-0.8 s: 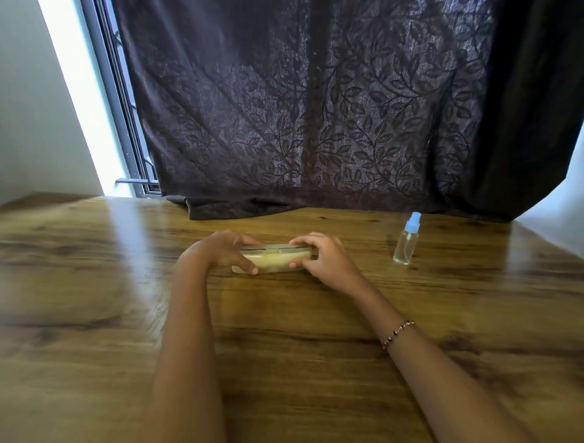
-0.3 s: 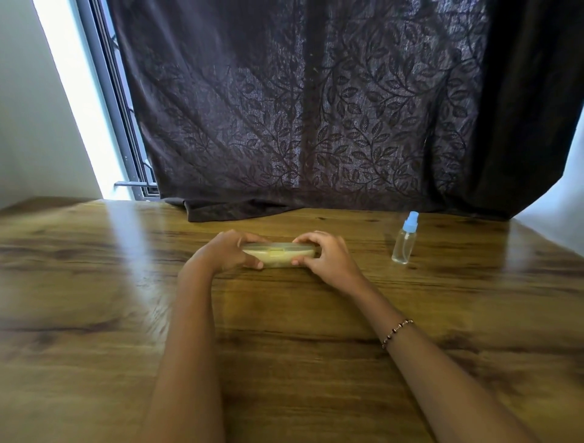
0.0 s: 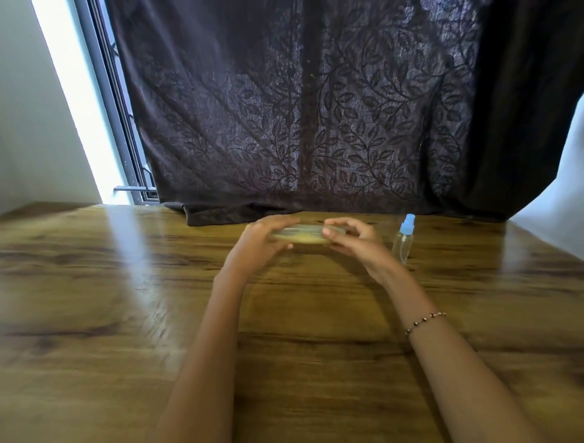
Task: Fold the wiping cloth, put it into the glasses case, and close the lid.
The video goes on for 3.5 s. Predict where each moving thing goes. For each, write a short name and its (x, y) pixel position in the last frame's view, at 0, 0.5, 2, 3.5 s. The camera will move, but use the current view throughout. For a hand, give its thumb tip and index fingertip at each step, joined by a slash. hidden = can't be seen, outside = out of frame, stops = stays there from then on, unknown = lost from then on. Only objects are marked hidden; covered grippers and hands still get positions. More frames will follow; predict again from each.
translucent plastic glasses case: (305, 235) (323, 245) (319, 245) (325, 239)
small clear spray bottle with blue cap: (403, 239) (403, 239) (403, 239) (360, 234)
left hand: (291, 247)/(298, 215) (307, 252)/(301, 227) (315, 256)/(302, 234) (327, 235)/(315, 236)
right hand: (321, 234)/(323, 224) (338, 252)/(344, 227) (333, 240)/(337, 227) (349, 223)/(354, 221)

